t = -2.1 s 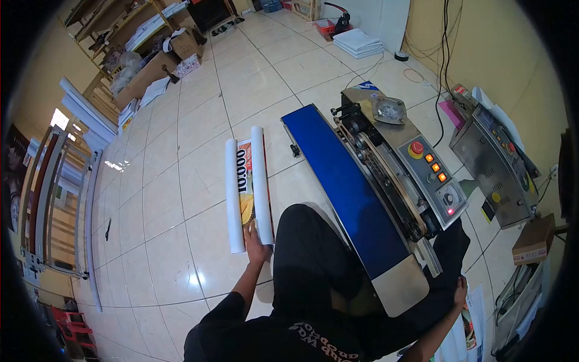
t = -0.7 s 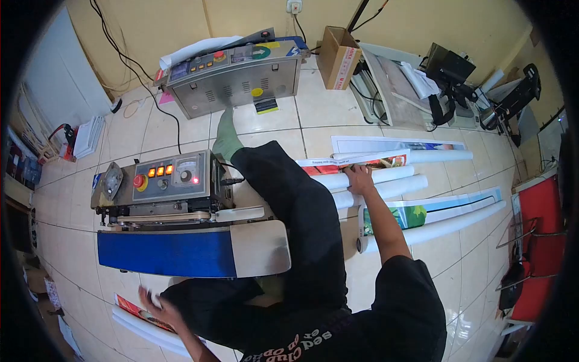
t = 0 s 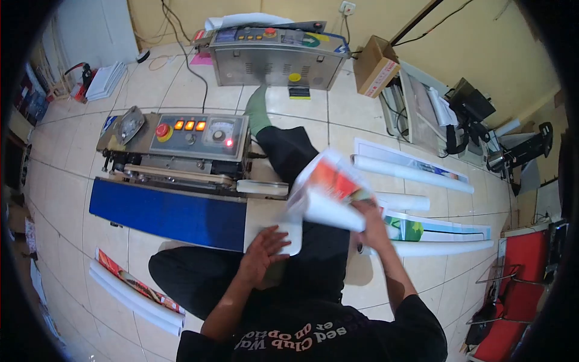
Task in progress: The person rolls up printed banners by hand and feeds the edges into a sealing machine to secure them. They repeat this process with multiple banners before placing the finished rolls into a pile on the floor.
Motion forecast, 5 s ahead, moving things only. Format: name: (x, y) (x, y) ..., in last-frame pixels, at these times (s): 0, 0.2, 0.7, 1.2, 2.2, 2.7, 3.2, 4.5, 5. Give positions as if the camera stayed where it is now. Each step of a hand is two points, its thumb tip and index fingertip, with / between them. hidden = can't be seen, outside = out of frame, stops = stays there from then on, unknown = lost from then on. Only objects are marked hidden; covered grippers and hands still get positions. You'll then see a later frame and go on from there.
rolled red-orange printed banner: (333, 196) (309, 224) (298, 239) (299, 237) (293, 240) (298, 235) (314, 227) (316, 223) (292, 214)
left hand: (259, 241)/(276, 229) (237, 231)/(246, 220) (235, 212)/(238, 211) (238, 210)/(238, 204) (238, 213)/(239, 213) (239, 207)/(239, 205) (255, 197)/(256, 195) (260, 198)/(253, 191) (228, 191)/(220, 195)
right hand: (356, 228)/(355, 207) (312, 255)/(301, 231) (300, 238)/(296, 222) (290, 210)/(293, 202) (251, 216)/(253, 214) (291, 215)/(292, 213) (313, 204)/(316, 206) (318, 197)/(321, 201) (290, 189)/(292, 191)

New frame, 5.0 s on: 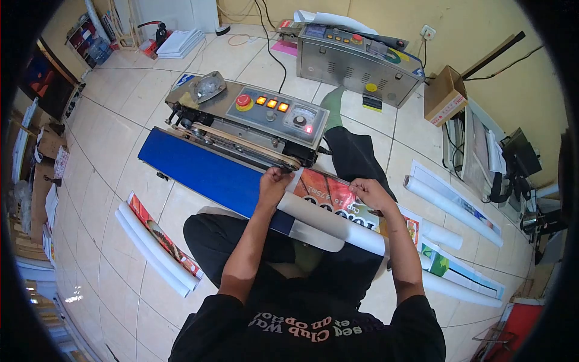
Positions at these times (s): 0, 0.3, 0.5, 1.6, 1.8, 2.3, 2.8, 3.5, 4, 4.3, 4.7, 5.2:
rolled red-orange printed banner: (346, 213) (340, 210) (337, 209) (326, 206) (324, 205) (321, 207) (315, 207) (298, 202) (291, 198) (284, 196) (273, 192) (262, 189)
left hand: (292, 174)/(283, 176) (284, 171)/(273, 173) (273, 167)/(267, 170) (334, 207)/(327, 184) (340, 210)/(333, 186) (328, 207)/(326, 188) (310, 215)/(310, 206) (267, 190)/(259, 179) (227, 167)/(216, 156) (220, 165)/(209, 155) (212, 163)/(202, 152) (202, 159)/(193, 148)
right hand: (350, 189)/(350, 191) (342, 185)/(344, 182) (340, 183)/(344, 182) (352, 190)/(356, 194) (367, 197)/(369, 199) (386, 205)/(387, 210) (390, 208)/(386, 207) (383, 200)/(378, 204) (375, 199)/(373, 198) (372, 196)/(370, 200) (363, 193)/(363, 197) (353, 190)/(353, 193)

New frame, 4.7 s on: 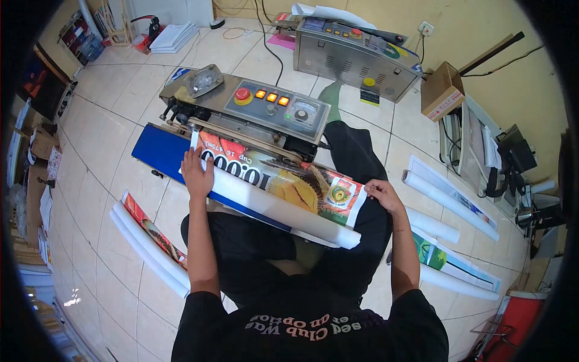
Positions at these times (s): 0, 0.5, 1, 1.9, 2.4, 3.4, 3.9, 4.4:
rolled red-orange printed banner: (274, 188) (263, 185) (246, 179) (235, 173) (229, 171) (199, 162) (186, 160) (178, 155)
left hand: (210, 159)/(199, 148) (199, 155)/(190, 145) (189, 150)/(180, 140) (178, 145)/(166, 133) (170, 141)/(160, 131) (221, 179)/(219, 171) (206, 174)/(204, 168) (195, 166)/(191, 163)
right hand: (365, 188)/(364, 192) (355, 186)/(355, 189) (342, 178)/(344, 185) (333, 174)/(338, 182) (333, 176)/(338, 181) (265, 217)/(263, 205) (243, 216)/(240, 205) (225, 206)/(222, 201)

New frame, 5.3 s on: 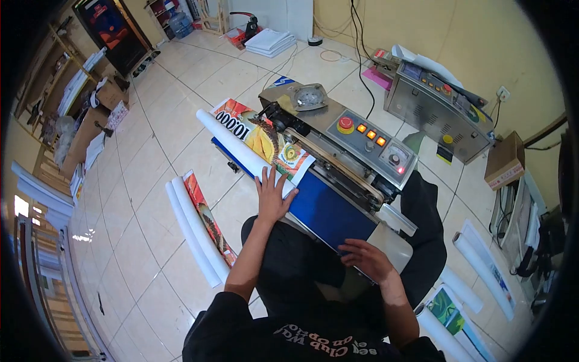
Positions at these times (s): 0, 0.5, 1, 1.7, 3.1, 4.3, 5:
rolled red-orange printed banner: (254, 145) (246, 141) (242, 137) (235, 133) (198, 187) (205, 238) (229, 242)
left hand: (298, 192)/(285, 174) (275, 182)/(259, 162) (265, 175)/(243, 165) (254, 164)/(233, 153) (211, 228)/(208, 224) (228, 286)/(223, 276) (258, 233)/(246, 220)
right hand: (360, 248)/(345, 242) (413, 255)/(404, 245) (425, 258)/(419, 250) (445, 254)/(445, 250) (445, 250)/(444, 247) (442, 250)/(442, 246) (444, 284)/(450, 270)

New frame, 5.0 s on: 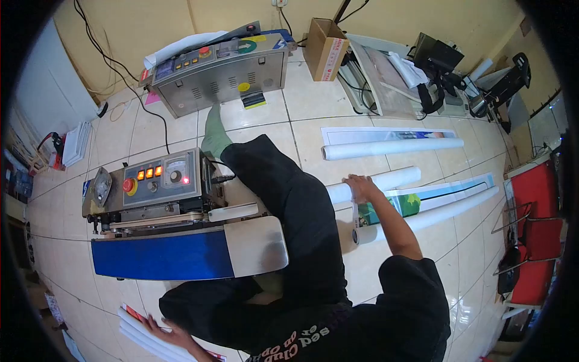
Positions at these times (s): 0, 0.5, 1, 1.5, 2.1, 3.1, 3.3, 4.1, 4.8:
rolled red-orange printed banner: (371, 185) (350, 204) (272, 261) (264, 266) (255, 276) (255, 275) (264, 266) (280, 241) (244, 244)
left hand: (160, 318)/(147, 317) (275, 260)/(270, 241) (224, 272)/(207, 247) (213, 248)/(216, 246) (210, 253)/(210, 244) (214, 246)/(217, 243) (216, 241)/(220, 239) (233, 222)/(226, 224) (197, 227)/(190, 235)
right hand: (355, 197)/(347, 182) (356, 210)/(358, 197) (299, 274)/(273, 255) (289, 284)/(274, 268) (223, 256)/(218, 242) (232, 248)/(234, 245) (262, 242)/(262, 240) (281, 207)/(283, 207) (244, 210)/(252, 202)

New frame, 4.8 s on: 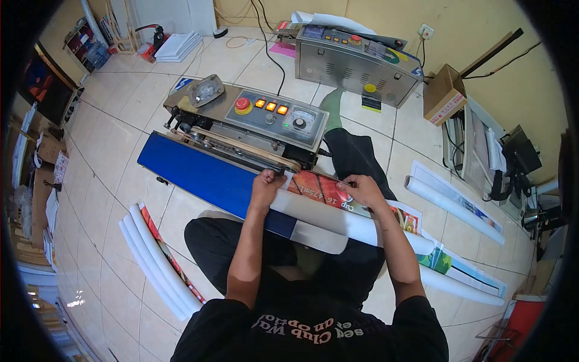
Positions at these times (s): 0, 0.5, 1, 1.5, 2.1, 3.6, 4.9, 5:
rolled red-orange printed banner: (346, 212) (348, 212) (335, 207) (329, 206) (317, 203) (290, 193) (260, 182) (256, 178)
left hand: (286, 177)/(276, 180) (308, 201)/(305, 193) (332, 210)/(330, 200) (319, 204)/(317, 194) (302, 200)/(301, 190) (225, 170)/(207, 156) (200, 159)/(184, 148) (199, 158)/(182, 147)
right hand: (339, 186)/(345, 185) (342, 188)/(347, 189) (378, 200)/(378, 200) (388, 204)/(387, 207) (382, 202)/(382, 209) (374, 198)/(372, 203) (345, 188)/(348, 195) (342, 186)/(346, 194)

